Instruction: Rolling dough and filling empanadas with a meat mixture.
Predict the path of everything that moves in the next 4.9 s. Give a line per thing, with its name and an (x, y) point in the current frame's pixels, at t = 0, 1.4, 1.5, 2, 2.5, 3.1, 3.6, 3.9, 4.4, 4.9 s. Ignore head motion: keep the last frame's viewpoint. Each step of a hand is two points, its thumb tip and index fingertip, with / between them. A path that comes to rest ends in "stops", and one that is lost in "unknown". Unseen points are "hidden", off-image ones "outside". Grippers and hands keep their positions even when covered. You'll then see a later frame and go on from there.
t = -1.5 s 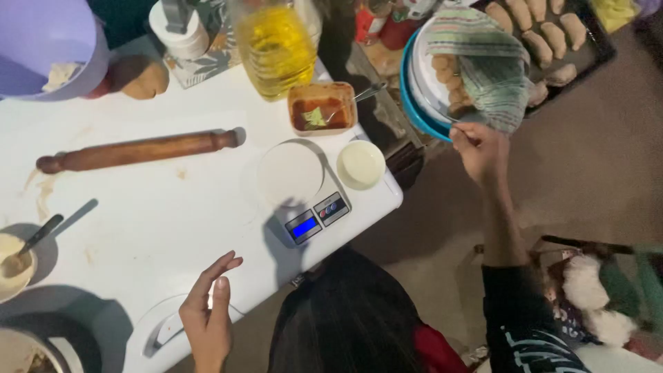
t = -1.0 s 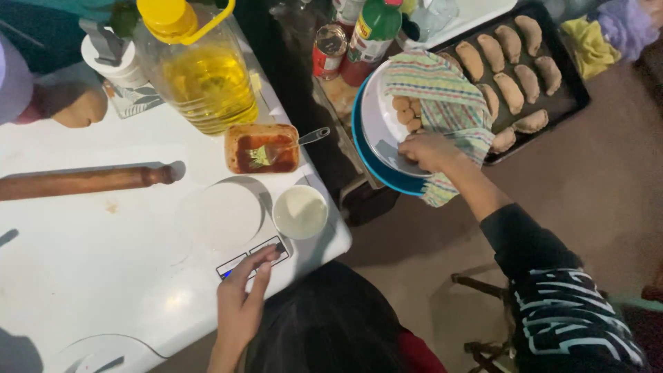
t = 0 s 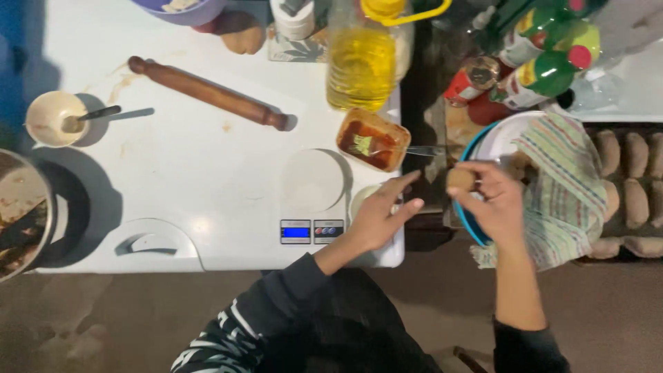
piece of brown dough: (460, 180) hidden hidden (209, 159) (209, 159) (209, 159) (209, 159) (209, 159) (209, 159) (226, 162)
wooden rolling pin: (208, 93) (208, 93) (208, 93) (232, 95) (190, 171) (189, 155) (192, 154) (199, 155) (192, 185) (170, 237)
left hand: (420, 206)/(417, 175) (155, 243)/(162, 235) (165, 233)/(171, 225) (157, 175)/(144, 151) (189, 190)/(186, 165) (188, 157)/(180, 137) (195, 149)/(179, 124) (196, 141)/(184, 118) (196, 197)/(188, 174) (172, 259)/(164, 232)
right hand: (452, 191)/(459, 167) (203, 168)/(217, 120) (202, 159)/(210, 113) (266, 118)/(259, 87) (250, 187)/(248, 160) (246, 164)/(250, 132) (245, 151)/(250, 117) (247, 134)/(256, 103) (250, 211)/(253, 171) (233, 144)/(231, 130)

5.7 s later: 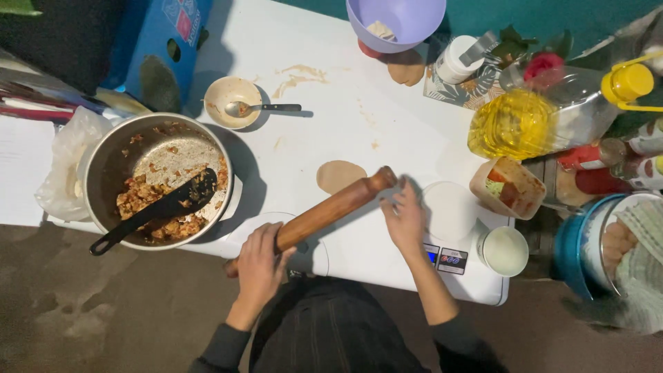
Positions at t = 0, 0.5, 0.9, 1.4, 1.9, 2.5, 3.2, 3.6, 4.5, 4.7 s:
piece of brown dough: (341, 177) (341, 177) (341, 177) (341, 177) (341, 177) (341, 177) (341, 177) (341, 177) (349, 186) (352, 185)
wooden rolling pin: (314, 220) (336, 190) (334, 165) (338, 160) (340, 163) (338, 181) (340, 172) (338, 200) (408, 119) (407, 118)
left hand: (293, 248)/(276, 222) (325, 194)/(318, 166) (319, 155)/(308, 133) (317, 127)/(304, 110) (323, 127)/(311, 105) (320, 164)/(314, 136) (322, 143)/(315, 116) (313, 210)/(309, 181) (327, 174)/(325, 159) (329, 170)/(330, 162)
right hand: (380, 204)/(395, 185) (365, 202)/(383, 174) (374, 164)/(391, 139) (377, 147)/(396, 123) (380, 141)/(400, 118) (375, 183)/(386, 157) (381, 155)/(393, 129) (371, 223)/(377, 199) (423, 158)/(437, 135) (368, 169)/(365, 156)

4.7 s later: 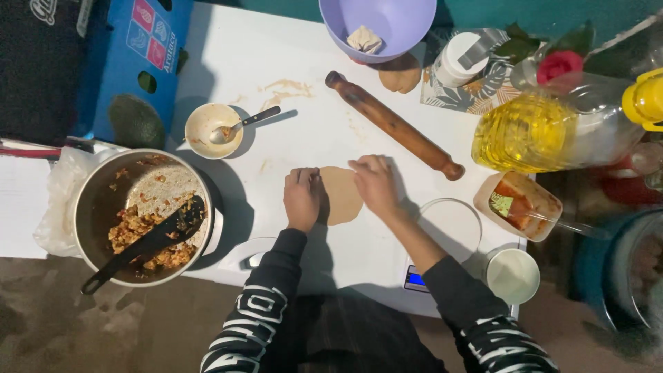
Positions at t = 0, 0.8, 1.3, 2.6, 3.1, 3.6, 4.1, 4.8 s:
metal spoon with black handle: (243, 123) (243, 123) (243, 123) (243, 123) (243, 123) (243, 123) (278, 94) (183, 211)
black plastic spatula: (149, 242) (149, 242) (149, 242) (149, 242) (149, 242) (174, 226) (186, 236) (186, 242)
left hand: (315, 179)/(316, 171) (329, 178)/(329, 173) (325, 192)/(323, 188) (320, 237)/(311, 208) (287, 260)/(279, 236) (129, 270)/(123, 266) (168, 281)/(171, 285) (168, 284)/(177, 290)
right hand: (354, 177)/(350, 164) (340, 179)/(341, 175) (343, 191)/(344, 186) (344, 225)/(349, 199) (339, 209)/(344, 191) (261, 149)/(258, 135) (284, 76)/(289, 81) (196, 211)/(194, 204)

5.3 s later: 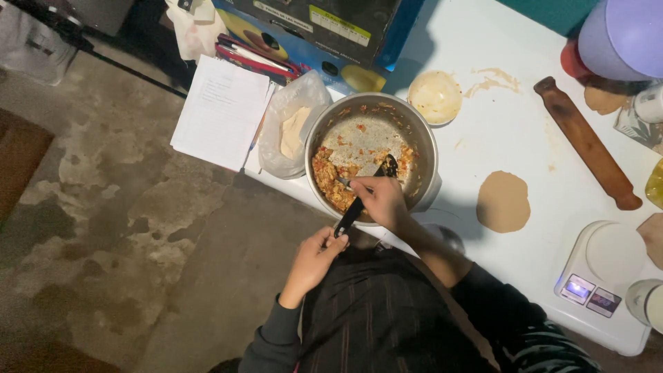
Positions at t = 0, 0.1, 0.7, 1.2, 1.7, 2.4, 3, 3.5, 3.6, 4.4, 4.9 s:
small cream bowl: (434, 98) (434, 98) (434, 98) (403, 95) (400, 96) (340, 157) (511, 209) (638, 254) (633, 255) stops
metal spoon with black handle: (354, 185) (354, 187) (395, 175) (417, 182) (420, 174) (375, 181) (586, 258) outside outside outside outside
black plastic spatula: (358, 203) (357, 205) (350, 186) stops
portion of meat filling: hidden hidden (368, 154) (394, 157) (394, 155) (338, 164) (502, 208) (629, 255) (623, 255) (617, 254) (617, 254)
left hand: (344, 239)/(340, 245) (344, 239)/(333, 246) (369, 111)/(367, 106) (393, 70)/(389, 69) (362, 86)/(365, 63) (302, 163)/(310, 148) (470, 199)/(478, 181) (605, 244)/(605, 228) (604, 247)/(604, 232) (490, 263)/(484, 251) (447, 255)/(446, 246)
right hand: (353, 185)/(351, 180) (356, 186)/(355, 184) (400, 178)/(392, 176) (421, 189)/(412, 186) (427, 181)/(419, 177) (385, 202)/(384, 182) (567, 271)/(582, 258) outside outside outside outside

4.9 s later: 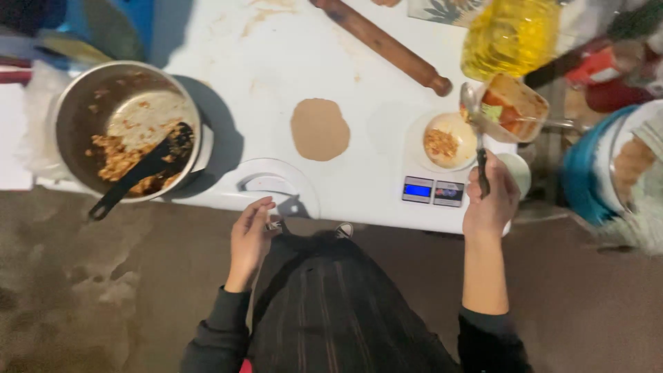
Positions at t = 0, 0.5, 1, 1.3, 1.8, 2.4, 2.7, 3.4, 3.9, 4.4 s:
metal spoon with black handle: (479, 140) (129, 141) (115, 159) (143, 155) (179, 152) (473, 165) (482, 161) (167, 141) (120, 144) (374, 143)
left hand: (260, 209)/(267, 200) (163, 236)/(179, 227) (131, 232)/(153, 226) (133, 229)/(156, 224) (166, 223)/(187, 223) (288, 228)/(298, 229) (289, 229)/(298, 228) (201, 227)/(216, 221) (188, 234)/(204, 223) (315, 160)/(325, 149)
right hand: (494, 162)/(486, 152) (144, 145)/(144, 136) (119, 159)/(119, 154) (149, 156)/(152, 151) (195, 161)/(192, 153) (478, 188)/(484, 176) (489, 185)/(492, 175) (182, 160)/(182, 142) (137, 165)/(138, 147) (375, 169)/(383, 155)

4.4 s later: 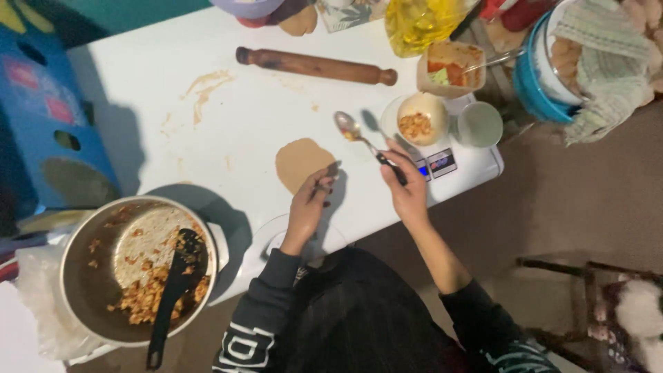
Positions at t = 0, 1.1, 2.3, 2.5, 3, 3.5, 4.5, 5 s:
small cream bowl: (423, 119) (307, 156) (295, 159) (297, 159) (297, 158) (276, 156) (148, 160) (141, 158)
metal spoon with black handle: (371, 147) (336, 144) (324, 158) (327, 164) (334, 159) (333, 160) (160, 138) (165, 141)
portion of meat filling: (414, 125) (304, 163) (304, 174) stops
left hand: (324, 187)/(327, 173) (278, 170)/(279, 157) (284, 186)/(277, 163) (287, 185)/(280, 163) (289, 190)/(283, 167) (275, 191)/(261, 168) (170, 182)/(161, 188) (209, 190)/(202, 188)
right hand: (383, 168)/(383, 154) (346, 153)/(340, 141) (340, 163)/(332, 158) (345, 167)/(331, 167) (346, 164)/(338, 160) (348, 165)/(339, 160) (176, 126)/(176, 114) (345, 92)/(341, 69)

